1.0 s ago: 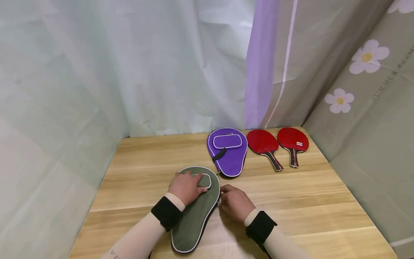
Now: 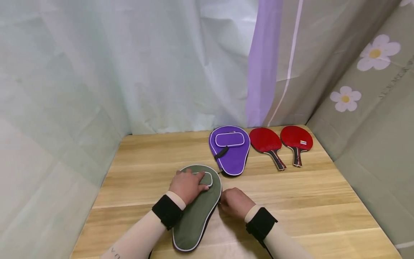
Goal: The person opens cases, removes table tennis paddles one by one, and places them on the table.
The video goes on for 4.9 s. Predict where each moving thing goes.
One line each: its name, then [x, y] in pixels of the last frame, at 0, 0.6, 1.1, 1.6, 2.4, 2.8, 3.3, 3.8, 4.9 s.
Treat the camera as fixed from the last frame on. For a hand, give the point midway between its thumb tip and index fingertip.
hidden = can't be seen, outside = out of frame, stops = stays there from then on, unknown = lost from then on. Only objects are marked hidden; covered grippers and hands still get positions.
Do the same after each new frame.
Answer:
left hand: [199, 181] [214, 194] [214, 193] [214, 193] [211, 191] [209, 197] [194, 211] [195, 209] [198, 206]
right hand: [218, 207] [216, 208] [217, 207] [216, 208] [215, 209] [216, 209] [212, 208] [208, 209] [204, 242]

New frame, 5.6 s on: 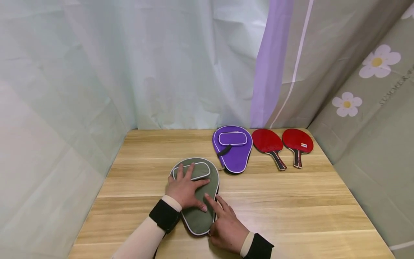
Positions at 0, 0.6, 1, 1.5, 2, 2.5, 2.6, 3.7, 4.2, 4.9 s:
left hand: [201, 195] [194, 198] [197, 196] [197, 195] [198, 194] [197, 197] [196, 197] [210, 208] [214, 201] [178, 192]
right hand: [207, 241] [209, 239] [208, 239] [198, 241] [191, 238] [203, 225] [206, 219] [215, 212] [212, 208] [209, 210]

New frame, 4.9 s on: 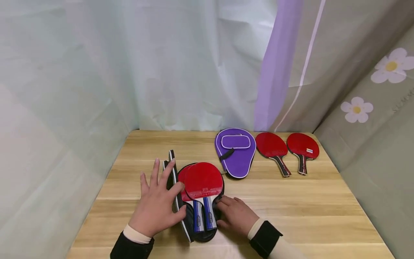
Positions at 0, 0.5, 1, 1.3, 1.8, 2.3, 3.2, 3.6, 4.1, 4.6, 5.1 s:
olive green paddle case with black lining: [191, 201] [180, 203] [177, 206] [177, 206] [176, 205] stops
red paddle with blue handle: [204, 188] [204, 188] [204, 188] [204, 188] [204, 188] [205, 185] [205, 185] [204, 185] [207, 185] [219, 181] [245, 179]
left hand: [177, 198] [159, 200] [162, 201] [160, 199] [178, 196] [178, 195] [174, 197] stops
right hand: [210, 216] [209, 217] [209, 216] [208, 212] [202, 213] [202, 211] [202, 210] [204, 210] [211, 207] [221, 204] [242, 203]

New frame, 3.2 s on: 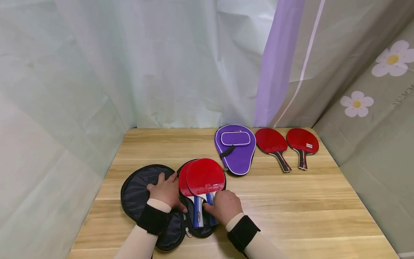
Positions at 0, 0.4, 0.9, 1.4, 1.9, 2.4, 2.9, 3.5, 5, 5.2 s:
red paddle with blue handle: [206, 183] [206, 183] [208, 183] [220, 179] [246, 176] [278, 176] [304, 181] [327, 191] [331, 187] [331, 187]
right hand: [204, 208] [206, 209] [213, 205] [223, 202] [244, 200] [272, 200] [296, 207] [318, 213] [320, 207] [320, 207]

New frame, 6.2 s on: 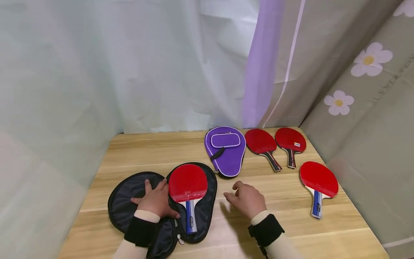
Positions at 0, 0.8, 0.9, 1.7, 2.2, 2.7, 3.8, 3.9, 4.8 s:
red paddle with blue handle: [188, 190] [188, 190] [188, 190] [190, 187] [191, 187] [192, 188] [239, 182] [243, 182] [264, 189]
right hand: [225, 192] [191, 211] [189, 214] [190, 212] [192, 210] [196, 209] [240, 207] [244, 207] [266, 215]

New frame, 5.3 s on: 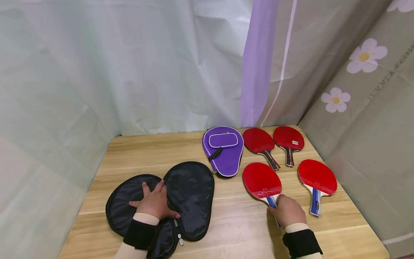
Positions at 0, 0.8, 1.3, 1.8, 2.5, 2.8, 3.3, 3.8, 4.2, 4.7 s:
olive green paddle case with black lining: [164, 209] [164, 209] [164, 210] [166, 210] [171, 210] [170, 210] [170, 210] [169, 210] [175, 207] [189, 203]
left hand: [165, 202] [164, 202] [164, 201] [166, 202] [163, 197] [147, 194] [136, 196] [128, 189] [138, 181] [173, 174]
right hand: [266, 212] [266, 211] [247, 194] [199, 194] [187, 208] [186, 209] [187, 209] [187, 208] [188, 208] [193, 206]

